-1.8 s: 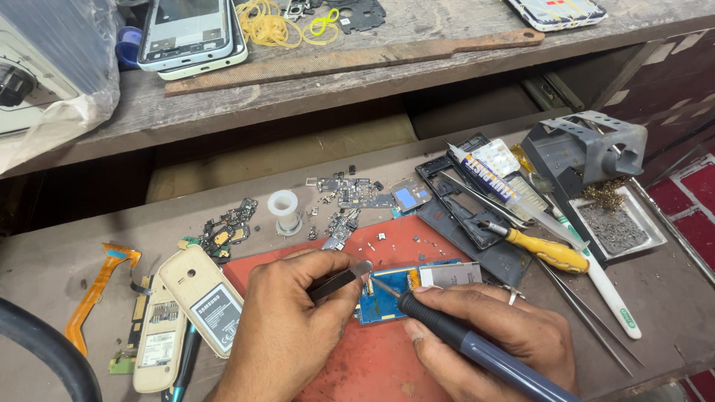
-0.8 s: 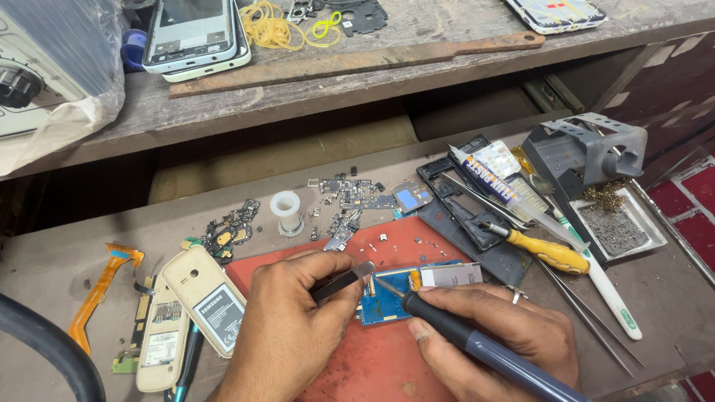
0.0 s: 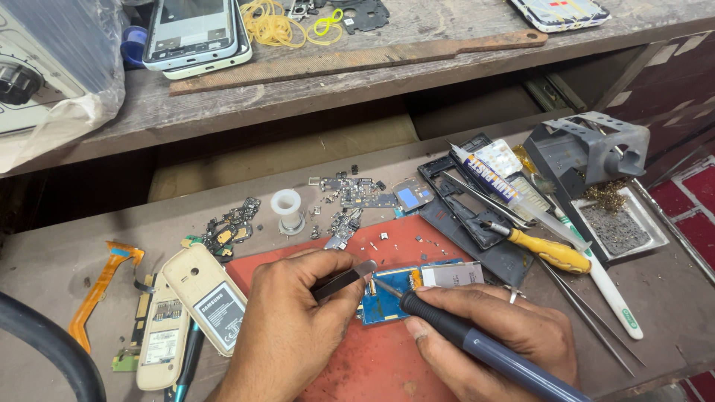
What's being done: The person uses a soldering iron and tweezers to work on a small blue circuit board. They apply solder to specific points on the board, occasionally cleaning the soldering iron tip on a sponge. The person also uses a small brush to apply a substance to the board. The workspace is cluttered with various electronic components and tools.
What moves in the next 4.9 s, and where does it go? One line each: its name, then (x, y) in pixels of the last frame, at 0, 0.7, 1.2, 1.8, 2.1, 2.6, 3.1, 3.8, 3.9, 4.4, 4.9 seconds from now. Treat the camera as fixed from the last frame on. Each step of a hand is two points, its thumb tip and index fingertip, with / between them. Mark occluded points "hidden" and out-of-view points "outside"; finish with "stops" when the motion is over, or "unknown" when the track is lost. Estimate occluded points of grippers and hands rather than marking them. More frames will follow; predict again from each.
right hand: (419, 329)/(424, 288) (422, 329)/(423, 291) (424, 331)/(423, 293) (424, 336)/(423, 301) (425, 337)/(425, 302) (423, 339)/(425, 306) stops

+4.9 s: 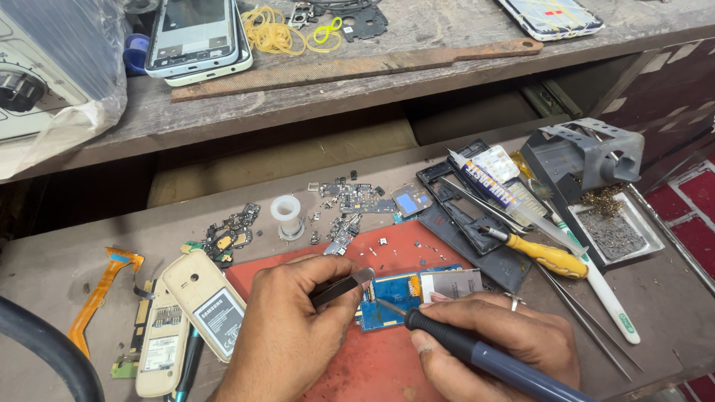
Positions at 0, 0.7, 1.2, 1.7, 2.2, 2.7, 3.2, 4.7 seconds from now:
blue and black soldering iron: (483, 356) (526, 341) (477, 346) (490, 339) (589, 294) outside outside outside
black tweezers: (338, 288) (338, 288) (341, 292) (299, 253) (259, 231) (349, 242) (606, 145) (603, 136)
left hand: (356, 292)/(358, 268) (348, 293)/(357, 253) (354, 289)/(368, 251) (323, 249)/(319, 231) (291, 224)/(298, 211) (378, 238)/(374, 221) (622, 162)/(617, 139) (615, 159)/(600, 144)
right hand: (427, 342)/(430, 313) (463, 304)/(470, 264) (423, 330)/(417, 274) (446, 303)/(441, 250) (569, 264)/(503, 258) (670, 274)/(638, 248) (673, 232)/(673, 213) (656, 220)/(660, 208)

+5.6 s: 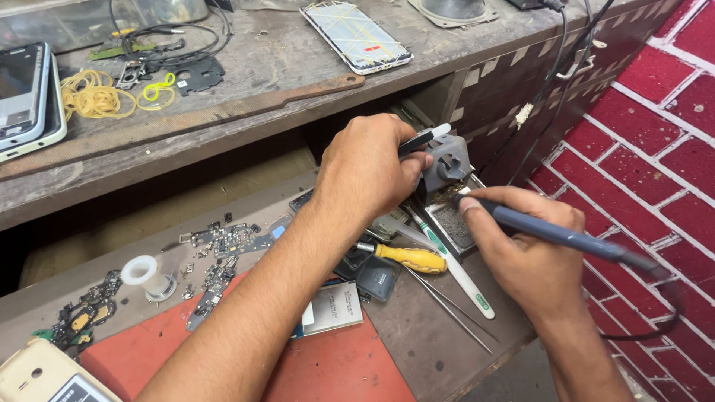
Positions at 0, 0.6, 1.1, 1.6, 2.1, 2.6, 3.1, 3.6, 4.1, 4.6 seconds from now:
blue and black soldering iron: (525, 223) (527, 227) (532, 223) (531, 220) (551, 223) (571, 261) (410, 266) (405, 263) (409, 262) (411, 266)
black tweezers: (417, 142) (416, 141) (415, 142) (415, 140) (418, 141) (380, 133) (30, 274) (113, 295) (128, 318) (183, 327)
white plastic solder spool: (147, 278) (147, 278) (147, 278) (147, 278) (147, 278) (147, 278) (147, 278) (144, 279) (201, 274) (251, 286)
left hand: (426, 161)/(416, 144) (428, 159)/(417, 145) (428, 160)/(416, 145) (425, 159)/(415, 152) (426, 161)/(415, 151) (388, 142)/(392, 129) (76, 259)/(106, 230) (138, 302)/(114, 271) (193, 310)/(190, 269) (241, 316)/(231, 251)
right hand: (472, 201)/(475, 194) (478, 202)/(481, 189) (478, 198)/(481, 186) (474, 202)/(469, 194) (490, 204)/(485, 200) (531, 228)/(488, 231) (372, 267)/(353, 250) (365, 253)/(352, 251) (376, 255)/(359, 255) (377, 263)/(359, 261)

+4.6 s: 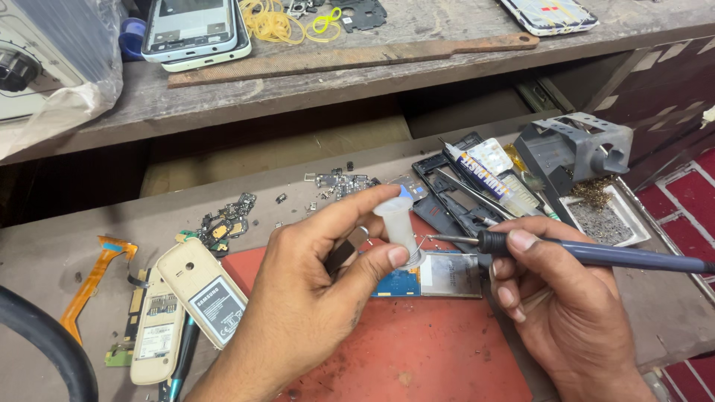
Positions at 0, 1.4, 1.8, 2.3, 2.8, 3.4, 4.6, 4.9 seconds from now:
blue and black soldering iron: (572, 251) (568, 251) (567, 251) (570, 250) (562, 255) (517, 301) (496, 301) (496, 301)
black tweezers: (342, 252) (346, 255) (259, 205) (270, 212) (322, 191) (311, 218) (312, 241) (312, 242)
white plastic solder spool: (399, 231) (402, 233) (279, 188) (275, 201) stops
left hand: (401, 256)/(395, 191) (395, 251)/(396, 182) (280, 201)/(270, 166) (274, 225)/(258, 166) (336, 225)/(352, 204) (341, 255)/(328, 222) (337, 264)/(323, 242) (336, 263)/(322, 241)
right hand: (528, 240)/(502, 234) (525, 244)/(499, 238) (526, 241)/(498, 234) (526, 240)/(500, 234) (517, 244)/(491, 234) (445, 290)/(439, 260) (431, 299)/(429, 275) (431, 300)/(429, 274)

